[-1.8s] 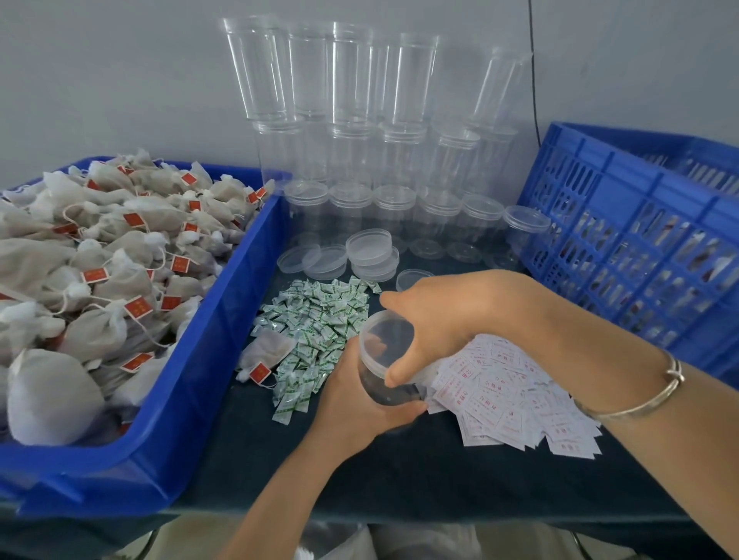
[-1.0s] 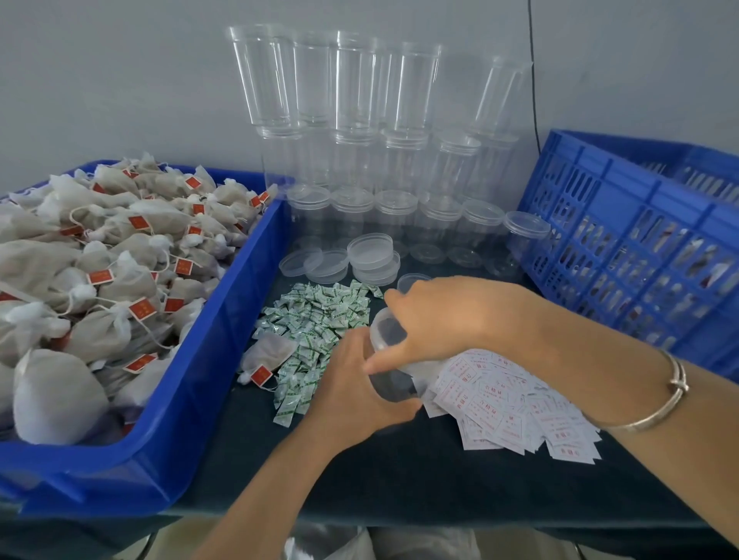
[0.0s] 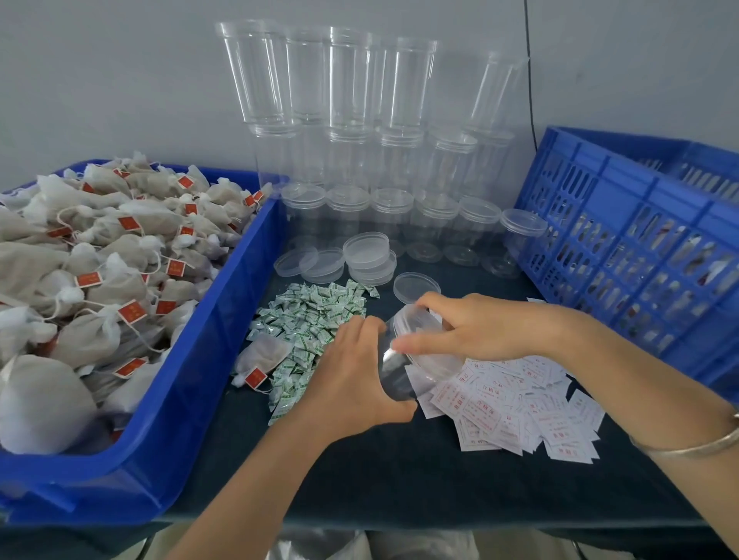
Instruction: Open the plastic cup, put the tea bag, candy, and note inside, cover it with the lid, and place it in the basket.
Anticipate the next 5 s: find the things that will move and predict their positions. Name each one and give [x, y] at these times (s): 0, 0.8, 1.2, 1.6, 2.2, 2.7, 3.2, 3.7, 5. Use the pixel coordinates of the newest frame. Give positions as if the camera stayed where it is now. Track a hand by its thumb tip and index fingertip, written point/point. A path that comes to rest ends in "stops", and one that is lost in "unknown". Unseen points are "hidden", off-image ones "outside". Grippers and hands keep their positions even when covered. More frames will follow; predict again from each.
clear plastic cup: [404, 367] [383, 361] [367, 362] [368, 363] [365, 374] [366, 376] [367, 375] [366, 378] [369, 380]
clear plastic lid: [425, 341] [452, 287] [441, 261] [423, 284] stops
white tea bag with red tag: hidden hidden hidden hidden hidden hidden [154, 244] [373, 346] [381, 389]
left hand: [417, 403]/[391, 338] [406, 400]/[379, 331] [395, 403]/[361, 335] [394, 406]/[361, 339] [337, 362]/[336, 281] [171, 297]/[167, 266] [158, 248]/[140, 264] [377, 301]/[360, 280] [390, 301]/[380, 290]
right hand: [397, 348]/[405, 318] [443, 330]/[427, 264] [420, 265]/[447, 250] [405, 291]/[421, 272] [334, 411]/[370, 338] [335, 408]/[374, 336] [336, 408]/[376, 335] [333, 405]/[370, 338] [336, 406]/[376, 335]

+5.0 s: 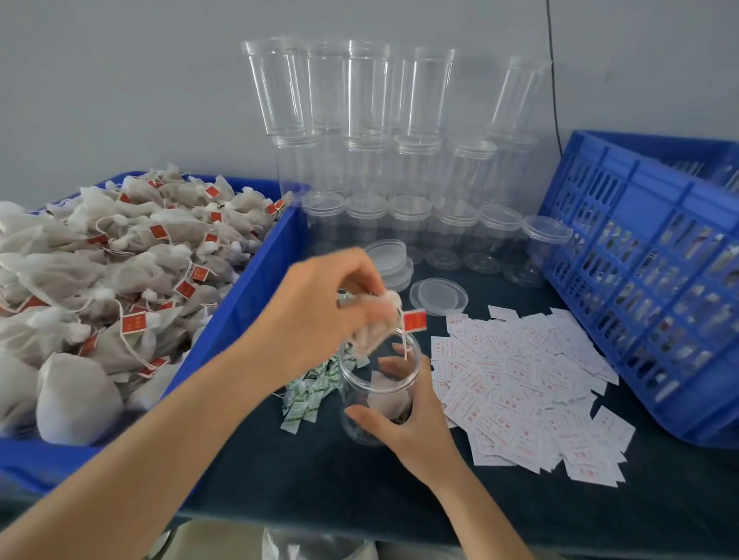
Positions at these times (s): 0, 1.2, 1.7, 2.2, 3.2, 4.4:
white tea bag with red tag: [376, 324] [378, 397] hidden hidden hidden hidden
white tea bag with red tag: hidden [192, 223] [372, 372] [376, 395] hidden hidden
left hand: [398, 308]/[387, 297] [187, 256]/[201, 243] [383, 308]/[388, 297] [202, 292]/[203, 285] [400, 342]/[392, 305] [179, 282]/[181, 281]

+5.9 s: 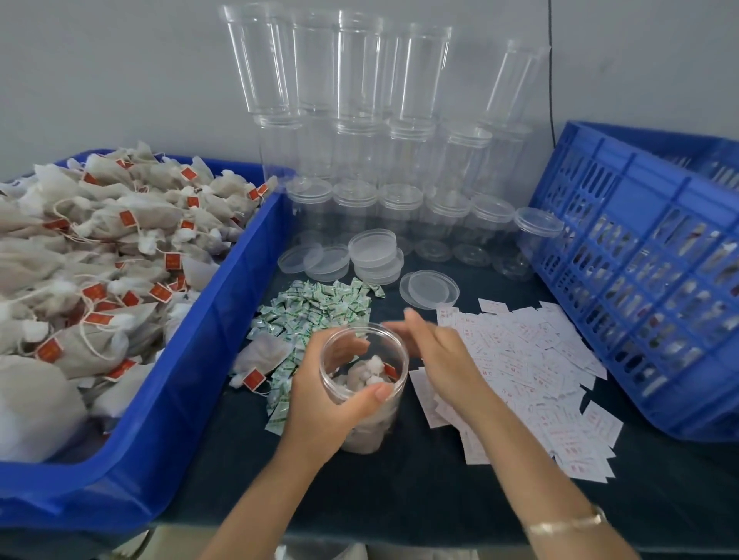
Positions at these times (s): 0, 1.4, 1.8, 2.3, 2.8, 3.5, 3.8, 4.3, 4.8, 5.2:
white paper note with red print: hidden hidden hidden hidden hidden hidden [416, 349] [377, 325] [360, 345] [362, 381]
left hand: [392, 385]/[364, 338] [404, 397]/[354, 334] stops
right hand: [405, 318]/[378, 338] [375, 329]/[373, 317] [426, 415]/[456, 364] [430, 418]/[431, 416] [435, 331]/[431, 327] [402, 336]/[390, 337] [392, 343]/[375, 334] [391, 333]/[389, 315] [371, 337]/[366, 334] [394, 316]/[380, 317]

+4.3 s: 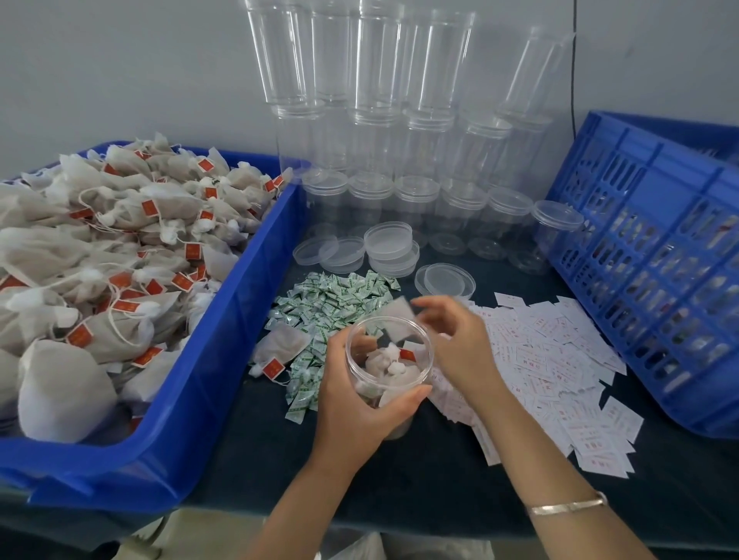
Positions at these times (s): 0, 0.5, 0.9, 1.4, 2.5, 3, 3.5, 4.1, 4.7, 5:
clear plastic cup: [389, 374] [388, 373] [390, 372] [546, 318] hidden hidden hidden hidden hidden hidden
clear plastic lid: [558, 215] [558, 215] [558, 215] [558, 215] [558, 215] [558, 215] [558, 215] [558, 215] [549, 215] [546, 206]
white paper note with red print: [396, 318] [383, 337] [384, 372] [534, 331] hidden hidden hidden hidden hidden hidden
left hand: [428, 391]/[373, 326] [427, 387]/[375, 326] [429, 389]/[374, 329] [621, 358]/[530, 280] outside outside outside [534, 218]/[540, 224] [511, 228]/[522, 230] [534, 235]/[520, 217]
right hand: [410, 325]/[409, 308] [393, 328]/[389, 325] [419, 307]/[405, 308] [535, 350]/[497, 257] outside outside outside [562, 181]/[561, 177] [525, 222]/[551, 203] [513, 209]/[544, 188]

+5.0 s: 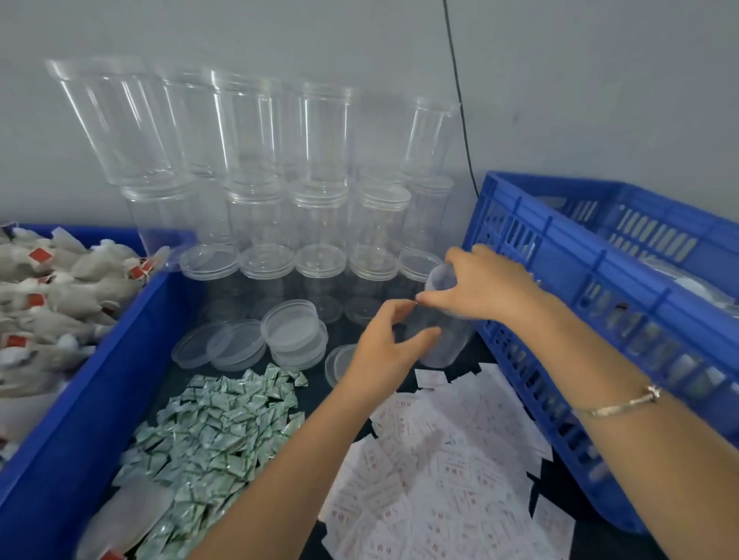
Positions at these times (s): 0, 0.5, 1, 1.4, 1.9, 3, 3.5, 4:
clear plastic cup: [441, 323] outside outside outside outside outside outside outside
clear plastic lid: [448, 285] [315, 511] outside outside outside outside [278, 508] [404, 359]
left hand: [435, 329]/[421, 304] outside/[345, 495] outside/[301, 545] outside/[304, 521] outside/[303, 516] outside/[291, 515] outside/[295, 540] outside/[292, 545]
right hand: [414, 293]/[445, 263] [237, 536]/[305, 450] outside/[290, 531] outside outside/[253, 513] outside/[209, 559] outside/[208, 497] [385, 368]/[423, 371]

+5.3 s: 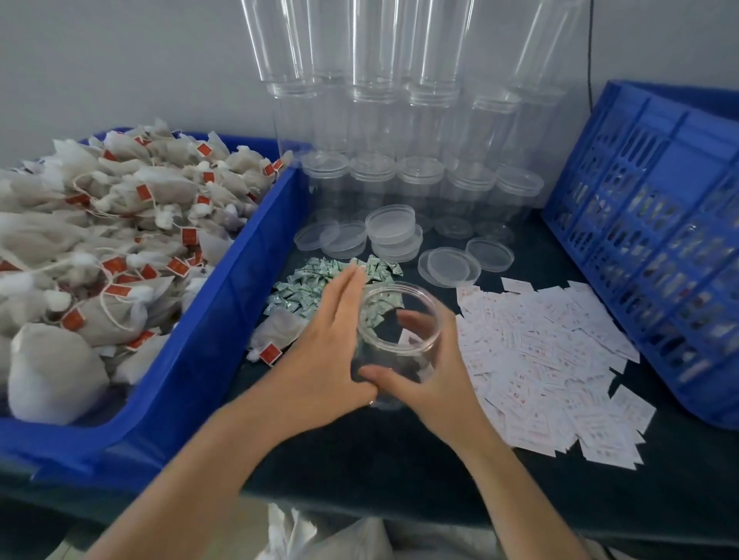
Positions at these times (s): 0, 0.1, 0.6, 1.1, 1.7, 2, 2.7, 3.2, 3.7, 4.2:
clear plastic cup: [395, 344] [378, 351] [369, 355] stops
white tea bag with red tag: hidden hidden [217, 250] [262, 212] [362, 365] [365, 366] [365, 367] [365, 367] [367, 374] [367, 376]
white tea bag with red tag: hidden hidden hidden hidden hidden [191, 281] [217, 236] [365, 215] [382, 297] [371, 319]
left hand: [390, 387]/[373, 264] [331, 336]/[349, 244] [214, 267]/[225, 244] [273, 212]/[268, 185] [179, 282]/[189, 285] [168, 287]/[176, 285] [218, 180]/[205, 186] [343, 120]/[341, 131] [386, 237]/[380, 251] [391, 277]/[377, 277]
right hand: [360, 377]/[407, 294] [342, 384]/[389, 305] [332, 388]/[384, 309] [333, 387]/[386, 308] [335, 388]/[385, 309] [336, 389]/[385, 310] [333, 388]/[385, 308] [336, 383]/[386, 308] stops

